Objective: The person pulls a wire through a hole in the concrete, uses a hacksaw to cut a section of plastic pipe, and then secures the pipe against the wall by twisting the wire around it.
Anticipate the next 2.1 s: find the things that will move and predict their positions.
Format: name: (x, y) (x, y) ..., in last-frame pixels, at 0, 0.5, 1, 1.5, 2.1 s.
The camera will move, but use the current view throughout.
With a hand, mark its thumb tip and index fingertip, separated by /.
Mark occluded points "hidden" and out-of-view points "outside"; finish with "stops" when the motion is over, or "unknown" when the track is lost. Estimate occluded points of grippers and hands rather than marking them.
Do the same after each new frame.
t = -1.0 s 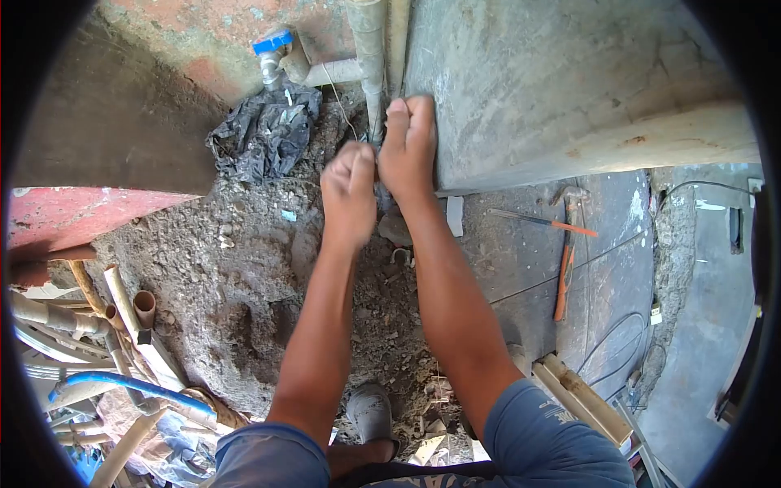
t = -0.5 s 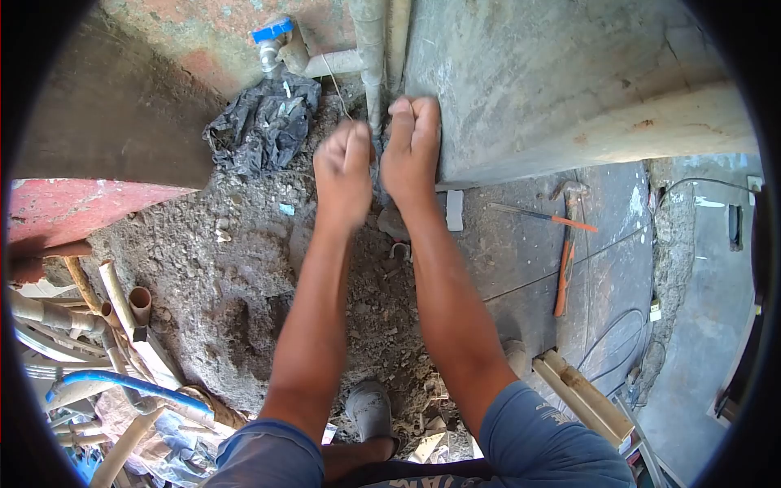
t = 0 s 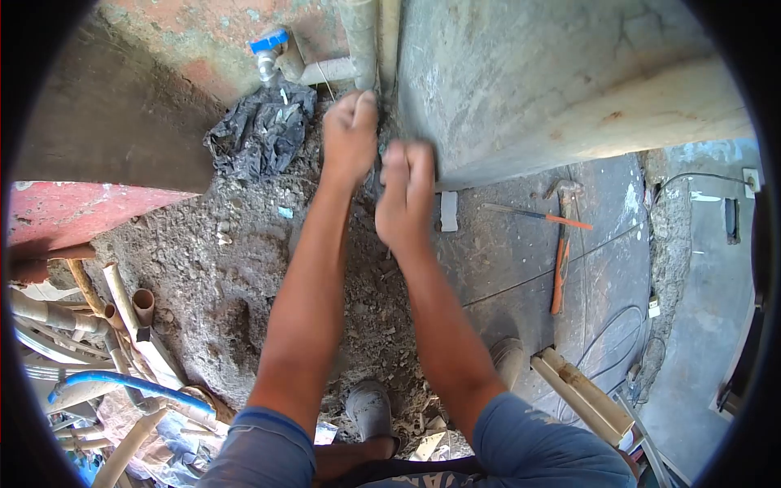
left hand: (368, 95)/(374, 118) (377, 87)/(380, 111) (369, 99)/(374, 122) (368, 130)/(374, 150) (365, 131)/(375, 152)
right hand: (398, 143)/(397, 149) (392, 153)/(388, 158) (393, 147)/(390, 151) (392, 111)/(391, 120) (398, 120)/(396, 130)

